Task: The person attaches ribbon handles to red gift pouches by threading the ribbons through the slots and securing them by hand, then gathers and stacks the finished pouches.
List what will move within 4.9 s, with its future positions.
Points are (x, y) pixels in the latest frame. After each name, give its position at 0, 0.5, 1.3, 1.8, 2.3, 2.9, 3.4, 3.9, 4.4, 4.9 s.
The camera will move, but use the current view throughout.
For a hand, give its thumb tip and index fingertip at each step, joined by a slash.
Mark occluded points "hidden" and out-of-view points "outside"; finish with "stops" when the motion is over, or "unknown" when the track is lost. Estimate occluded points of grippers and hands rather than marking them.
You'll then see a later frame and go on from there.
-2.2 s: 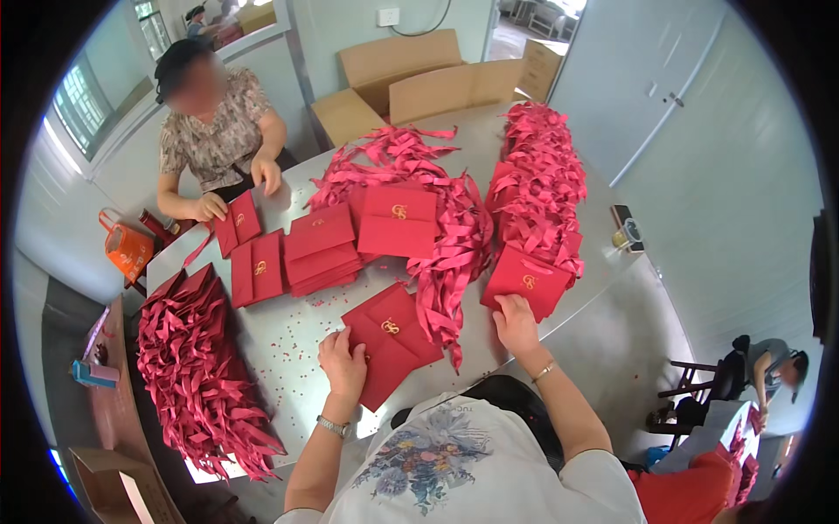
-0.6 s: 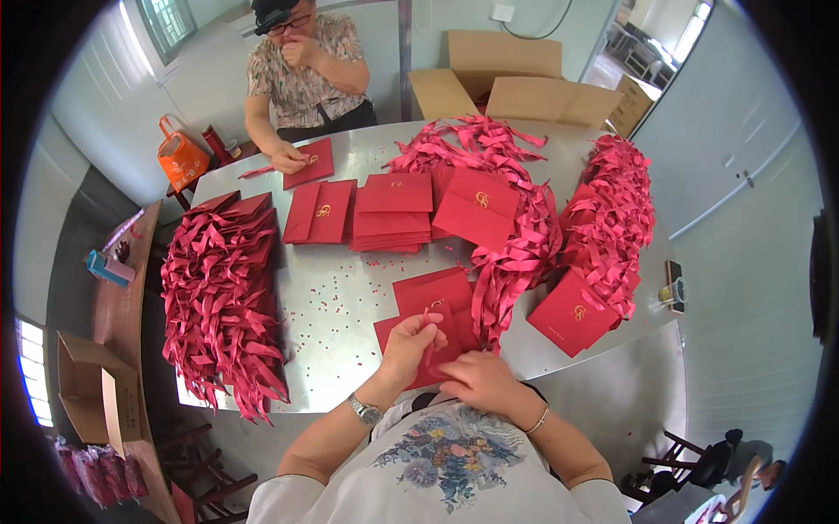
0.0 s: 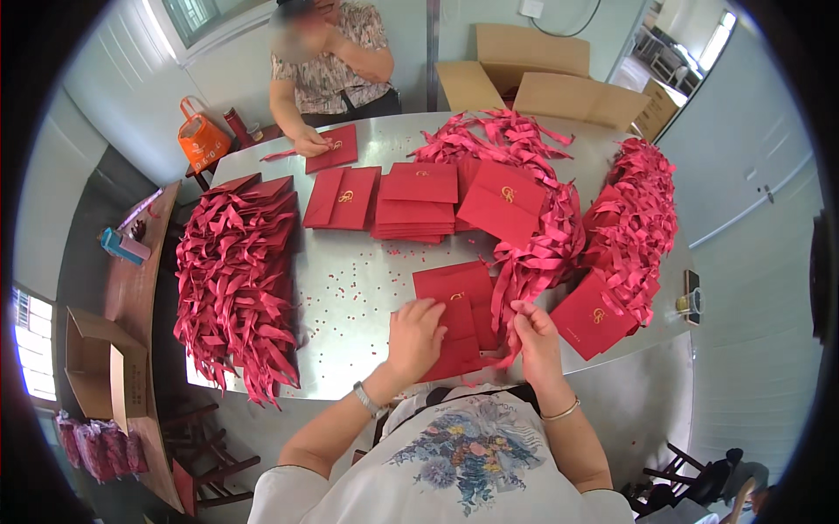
red gift pouch with gold logo: (446, 338) (440, 358) (430, 366) (431, 362) (430, 367) (427, 362) (426, 363) (430, 361) (435, 354) (431, 345)
pink satin ribbon: (506, 354) (472, 375) (461, 373) (460, 372) (458, 358) (456, 341) (452, 338) (446, 324) (451, 324) (469, 323)
left hand: (442, 328)/(441, 309) (444, 329)/(445, 315) (443, 340)/(446, 327) (438, 338)/(442, 328) (442, 342)/(447, 329) (440, 329)/(443, 327) (434, 317)/(435, 321) (405, 292)/(414, 294) (409, 342)/(415, 327) (398, 329)/(399, 324)
right hand: (516, 316)/(509, 310) (466, 334)/(466, 327) (455, 339)/(461, 338) (458, 339)/(459, 335) (453, 342)/(458, 342) (446, 346)/(452, 326) (449, 344)/(456, 326) (454, 341)/(459, 321) (460, 341)/(463, 312) (501, 342)/(502, 318)

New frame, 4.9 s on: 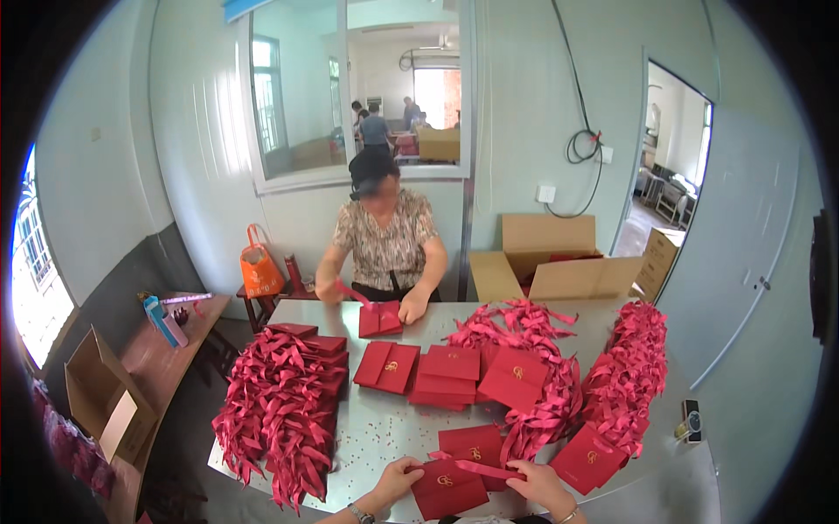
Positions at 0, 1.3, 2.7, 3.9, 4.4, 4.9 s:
red gift pouch with gold logo: (448, 487) (456, 493) (459, 474) (463, 477) (462, 490) (462, 495)
pink satin ribbon: (482, 469) (483, 469) (461, 456) (475, 460) (489, 461) (487, 468)
left hand: (422, 471)/(423, 468) (439, 480)/(444, 472) (451, 469)/(455, 466) (454, 473)/(455, 468) (450, 473)/(454, 467) (449, 484)/(454, 476)
right hand: (508, 483)/(510, 465) (459, 487)/(459, 483) (458, 474)/(463, 477) (460, 476)/(464, 477) stops

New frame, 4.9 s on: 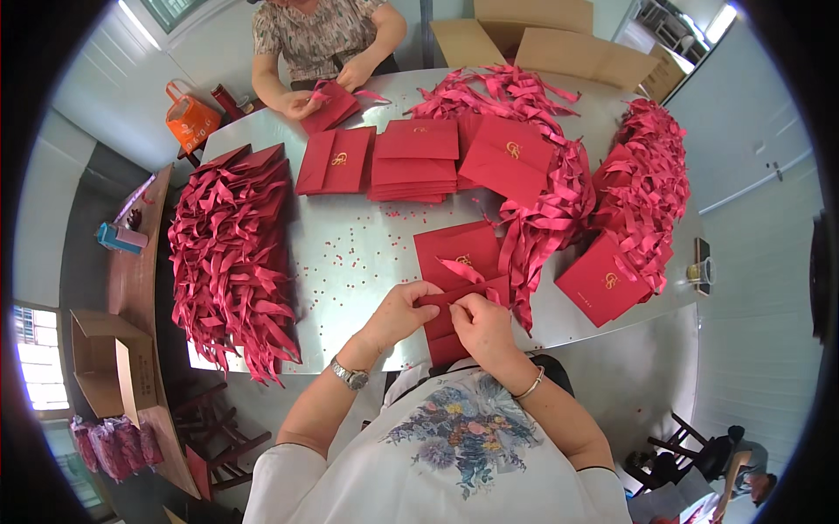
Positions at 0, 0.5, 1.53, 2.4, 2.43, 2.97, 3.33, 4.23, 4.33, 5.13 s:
red gift pouch with gold logo: (455, 325) (456, 327) (464, 302) (456, 320) (454, 325) (461, 322) (489, 335) (485, 319) (484, 313) (473, 310)
pink satin ribbon: (482, 286) (477, 276) (464, 263) (441, 282) (440, 284) (487, 281) (518, 291) (500, 277) stops
left hand: (436, 312)/(441, 298) (444, 303)/(442, 289) (452, 296)/(455, 289) (446, 308)/(445, 305) (443, 306)/(442, 305) (437, 301)/(441, 293) (466, 317)/(466, 304) (453, 298)/(459, 288) stops
right hand: (454, 307)/(458, 307) (453, 299)/(458, 298) (467, 296)/(472, 292) (440, 314)/(449, 306) (441, 313)/(448, 308) (457, 309)/(461, 304) (484, 321)/(488, 318) (468, 301)/(472, 306) (464, 301)/(473, 305) (471, 298)/(475, 299)

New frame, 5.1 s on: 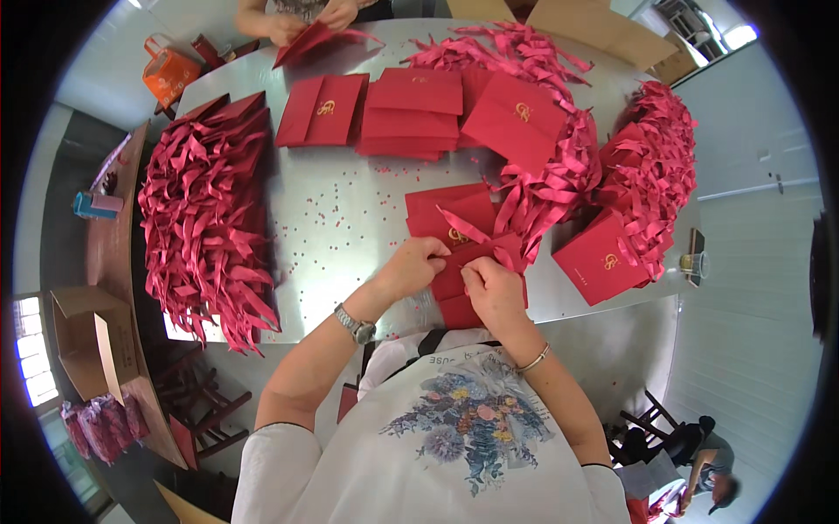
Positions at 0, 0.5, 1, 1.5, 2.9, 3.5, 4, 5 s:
red gift pouch with gold logo: (465, 282) (458, 291) (458, 288) (456, 291) (460, 258) stops
pink satin ribbon: (496, 246) (489, 250) (481, 245) (486, 250) (462, 249) (464, 259) (460, 269) (442, 228)
left hand: (441, 265)/(446, 258) (442, 268)/(449, 263) (442, 266)/(447, 262) (443, 268)/(450, 262) (407, 261)/(412, 256) (403, 242)/(407, 238) (414, 245)/(418, 243) (444, 242)/(438, 226)
right hand: (465, 269)/(469, 270) (459, 274)/(465, 274) (460, 274)/(466, 275) (459, 273)/(464, 275) (449, 306)/(444, 278) (471, 296)/(484, 256) (461, 295)/(485, 250) (461, 298)/(483, 251)

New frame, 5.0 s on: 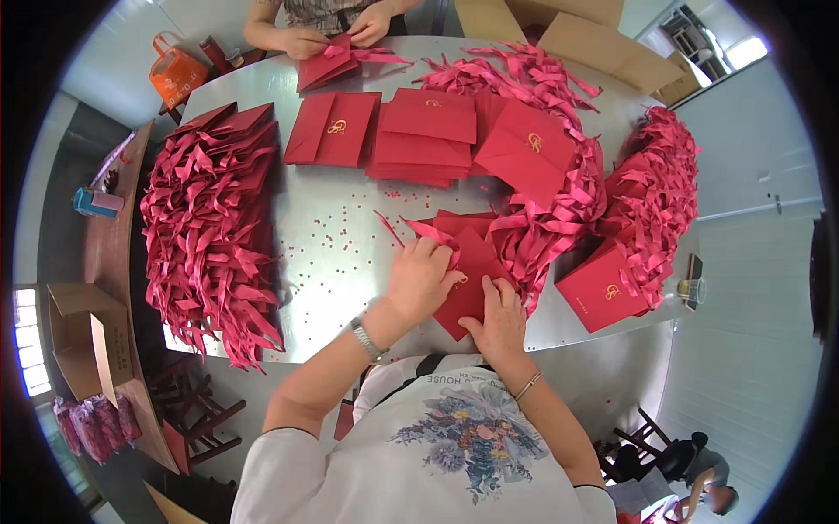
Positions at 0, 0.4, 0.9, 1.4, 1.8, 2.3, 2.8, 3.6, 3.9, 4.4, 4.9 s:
red gift pouch with gold logo: (464, 284) (461, 282) (458, 283) (456, 283) (462, 278) (457, 281) (492, 270) (440, 292) (442, 304) (445, 314) (443, 316)
pink satin ribbon: (450, 255) (451, 265) (440, 263) (437, 261) (435, 224) (429, 231) (429, 208) (425, 223) (444, 232) stops
pink satin ribbon: hidden hidden hidden hidden hidden (528, 215) (609, 201) (489, 301) (496, 279) stops
left hand: (451, 269)/(447, 253) (428, 233)/(431, 227) (412, 215)/(418, 209) (397, 248)/(399, 246) (434, 244)/(428, 234) (440, 253)/(431, 246) (441, 266)/(435, 260) (434, 260)/(429, 246) (442, 280)/(441, 267) (445, 291)/(446, 277) (444, 295)/(447, 278)
right hand: (465, 323)/(488, 278) (466, 323)/(488, 280) (465, 322)/(485, 279) (465, 324)/(484, 280) (466, 320)/(488, 278) (498, 233)/(494, 229) (627, 197)/(626, 176) (488, 280)/(480, 277) (468, 288)/(467, 279) (461, 291)/(466, 292) (457, 294)/(465, 304)

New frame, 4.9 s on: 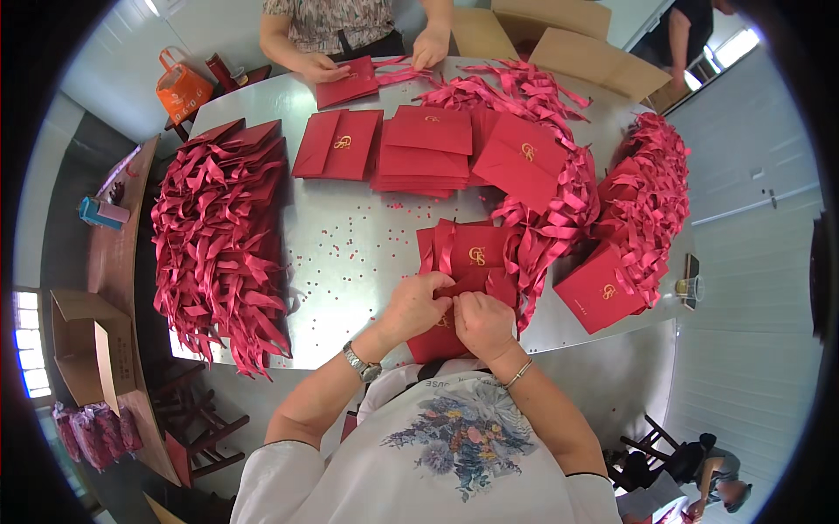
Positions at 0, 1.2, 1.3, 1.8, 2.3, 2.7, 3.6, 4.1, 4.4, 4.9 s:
red gift pouch with gold logo: (446, 321) (444, 302) hidden hidden hidden hidden hidden (421, 300) (420, 307) (444, 318)
pink satin ribbon: (443, 244) hidden hidden hidden hidden hidden (413, 265) (405, 268) (407, 269) (415, 270)
pink satin ribbon: (496, 283) hidden hidden hidden hidden hidden hidden hidden (467, 293) (474, 311)
left hand: (446, 300)/(449, 284) (441, 300)/(445, 297) (444, 298)/(448, 296) (444, 280)/(438, 281) (646, 269)/(688, 260) (400, 290)/(396, 283) (397, 273)/(399, 272) (446, 305)/(446, 300) (460, 325)/(465, 309) (460, 340)/(459, 330)
right hand: (458, 299)/(467, 308) (452, 309)/(462, 309) (452, 309)/(462, 306) (463, 312)/(472, 302) (473, 300)/(474, 299) (467, 310)/(470, 297) (485, 336)/(474, 314) (464, 311)/(458, 283) (460, 306)/(462, 277) (473, 328)/(469, 304)

